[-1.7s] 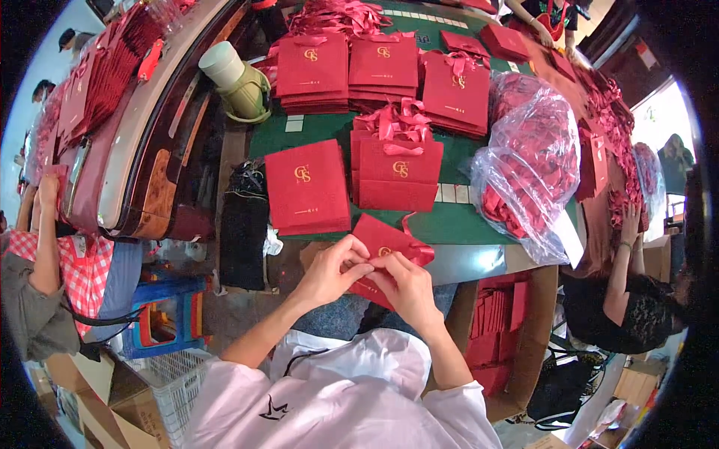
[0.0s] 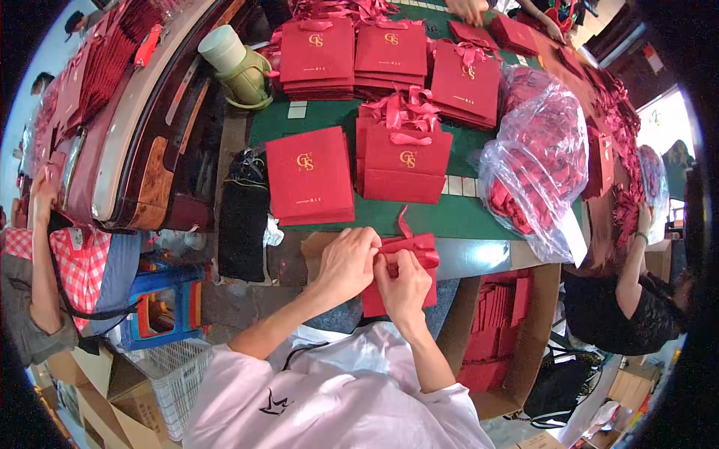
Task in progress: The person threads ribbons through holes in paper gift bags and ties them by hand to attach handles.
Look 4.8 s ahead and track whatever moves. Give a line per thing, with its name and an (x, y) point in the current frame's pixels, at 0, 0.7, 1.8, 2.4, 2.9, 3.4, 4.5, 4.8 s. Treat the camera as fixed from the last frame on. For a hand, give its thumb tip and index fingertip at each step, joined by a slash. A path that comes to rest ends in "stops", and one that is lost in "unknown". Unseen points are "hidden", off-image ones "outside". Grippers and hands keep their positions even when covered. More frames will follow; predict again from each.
red paper gift bag with gold logo: (398, 275) (398, 276) (395, 284) (391, 290) (389, 285) (389, 289) (388, 297) (384, 287)
red satin ribbon: (409, 239) (412, 243) (393, 258) (404, 277) (398, 275) (397, 269) (420, 243) (411, 238)
left hand: (373, 251)/(374, 245) (381, 256)/(378, 248) (384, 262)/(382, 256) (396, 247)/(385, 239) (400, 243)/(399, 242) (404, 245)/(402, 243) (379, 300)/(389, 264) (376, 288)/(380, 253)
right hand: (380, 261)/(389, 262) (389, 265)/(392, 257) (404, 234)/(408, 236) (412, 238)/(427, 247) (408, 252)/(411, 249) (410, 248)/(411, 246) (441, 212)/(440, 216) (445, 225)/(453, 216)

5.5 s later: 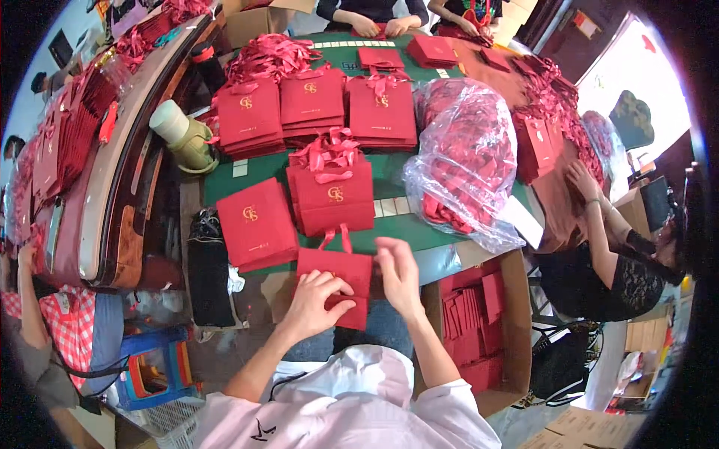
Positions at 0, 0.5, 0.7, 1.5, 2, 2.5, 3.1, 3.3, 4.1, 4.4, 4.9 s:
red satin ribbon: (337, 237) (337, 239) (336, 239) (339, 239) (339, 240) (343, 240) (343, 245) (344, 246) (347, 260) (346, 259) (338, 257)
red satin ribbon: hidden (433, 213) (424, 222) (386, 240) (378, 246) (375, 247) (374, 250) (374, 250) (372, 255) (371, 260) (362, 281)
left hand: (353, 308)/(348, 297) (361, 295)/(353, 289) (359, 294)/(351, 287) (364, 288)/(357, 276) (350, 288)/(348, 282) (344, 272)/(342, 251) (343, 276)/(346, 264) (350, 278)/(347, 268) (350, 299)/(352, 294) (351, 295)/(348, 289) (341, 288)/(334, 282)
right hand: (384, 252)/(379, 243) (423, 221)/(432, 218) (406, 239)/(417, 241) (365, 267)/(365, 270) (360, 288)/(363, 278) (362, 267)/(368, 264) (357, 273)/(363, 273) (357, 278)/(361, 269) (357, 285)/(352, 283) (354, 282)/(352, 282) (370, 270)/(373, 265)

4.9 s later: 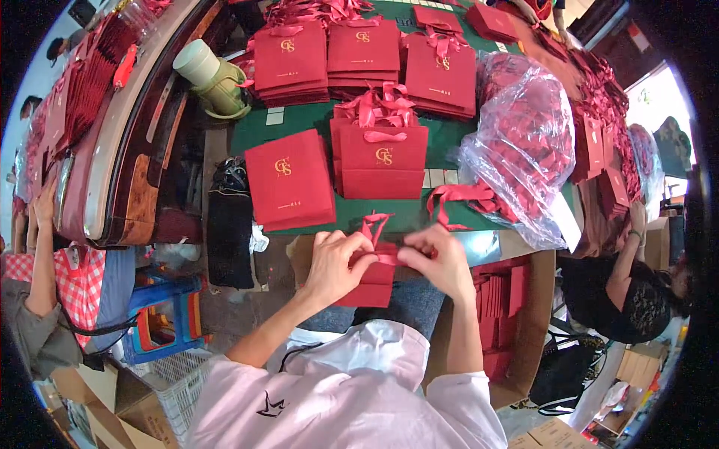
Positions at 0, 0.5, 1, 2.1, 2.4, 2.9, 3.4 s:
red satin ribbon: (399, 256) (408, 229) (392, 259) (399, 237) (402, 241) (404, 244) (404, 250)
left hand: (375, 260)/(369, 253) (387, 258)/(383, 238) (366, 292)/(368, 290) (343, 242)/(341, 225) (347, 247)/(345, 234) (350, 255)/(351, 250) (353, 273)/(358, 265)
right hand: (409, 246)/(413, 240) (391, 240)/(392, 241) (410, 228)/(414, 233) (362, 250)/(368, 246) (359, 249)/(367, 247) (359, 259)/(366, 257) (362, 268)/(370, 266)

